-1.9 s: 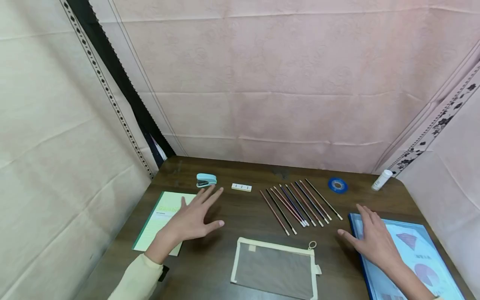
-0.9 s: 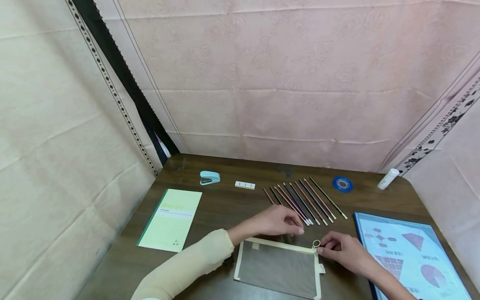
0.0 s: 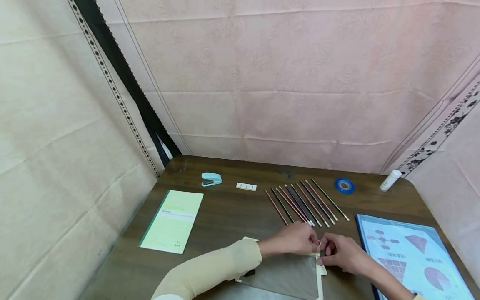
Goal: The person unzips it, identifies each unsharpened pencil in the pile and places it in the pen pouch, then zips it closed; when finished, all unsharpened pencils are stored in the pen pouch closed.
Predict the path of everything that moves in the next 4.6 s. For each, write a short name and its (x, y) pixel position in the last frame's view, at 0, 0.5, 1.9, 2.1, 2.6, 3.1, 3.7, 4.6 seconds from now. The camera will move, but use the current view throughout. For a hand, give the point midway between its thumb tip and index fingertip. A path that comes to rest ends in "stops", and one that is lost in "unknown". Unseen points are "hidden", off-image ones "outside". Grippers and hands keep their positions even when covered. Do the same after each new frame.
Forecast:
mesh zipper pen pouch: (280, 270) (280, 270) (279, 250) (276, 250) (278, 244) stops
left hand: (316, 249) (316, 248) (302, 233) (297, 233) (278, 225) (269, 224) (258, 221) (242, 213)
right hand: (318, 255) (318, 255) (315, 243) (313, 245) (314, 244) (314, 244) (313, 244) (317, 243)

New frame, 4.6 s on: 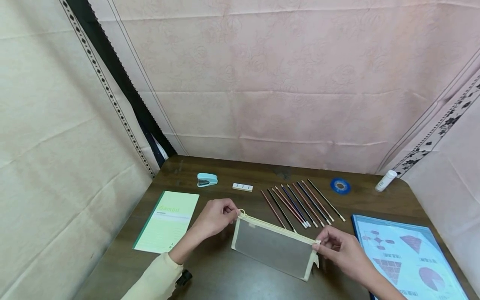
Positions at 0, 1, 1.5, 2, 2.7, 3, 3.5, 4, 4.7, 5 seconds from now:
mesh zipper pen pouch: (274, 247) (273, 236) (270, 233) (269, 235) (265, 237) (263, 238) (260, 238) (260, 242) stops
left hand: (237, 214) (229, 202) (234, 198) (252, 223) (258, 226) (255, 226) (251, 225) (253, 227) stops
right hand: (313, 245) (311, 243) (304, 248) (297, 251) (290, 254) (287, 255) (289, 239) (287, 219) (275, 207) (271, 209)

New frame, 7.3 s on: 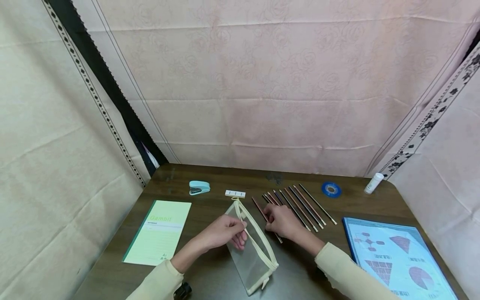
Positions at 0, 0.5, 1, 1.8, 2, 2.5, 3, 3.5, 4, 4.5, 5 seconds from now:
red unsharpened pencil: (267, 220) (267, 215) (268, 211) (257, 224) (256, 228) (255, 231) hidden hidden hidden hidden hidden
right hand: (264, 219) (264, 214) (264, 206) (254, 223) (253, 226) (252, 227) (253, 224) (262, 210) (273, 201) (276, 202) (273, 207)

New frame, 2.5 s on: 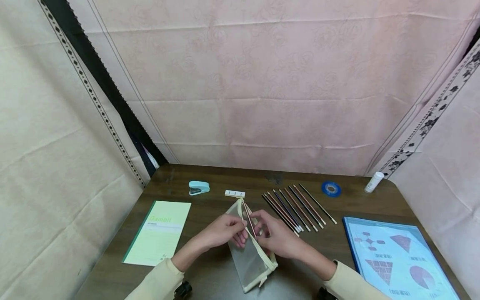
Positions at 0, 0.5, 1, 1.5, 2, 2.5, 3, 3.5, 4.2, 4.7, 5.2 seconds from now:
right hand: (251, 228) (252, 225) (262, 210) (272, 201) (276, 202) (273, 207) (270, 208) stops

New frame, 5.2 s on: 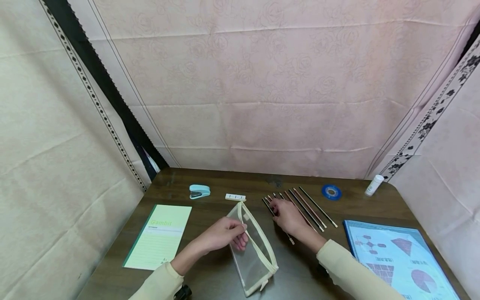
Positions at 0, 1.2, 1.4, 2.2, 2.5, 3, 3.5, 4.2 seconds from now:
dark unsharpened pencil: (278, 222) (278, 222) (277, 222) (273, 214) (268, 210) (263, 205) (258, 219) (255, 230)
right hand: (270, 212) (270, 213) (270, 213) (266, 203) (264, 199) (262, 195) (255, 209) (250, 222)

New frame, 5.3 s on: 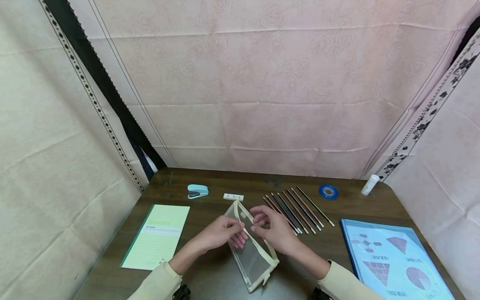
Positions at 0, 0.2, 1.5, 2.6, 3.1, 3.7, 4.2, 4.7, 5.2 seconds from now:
right hand: (249, 220) (252, 218) (293, 196) (294, 207) stops

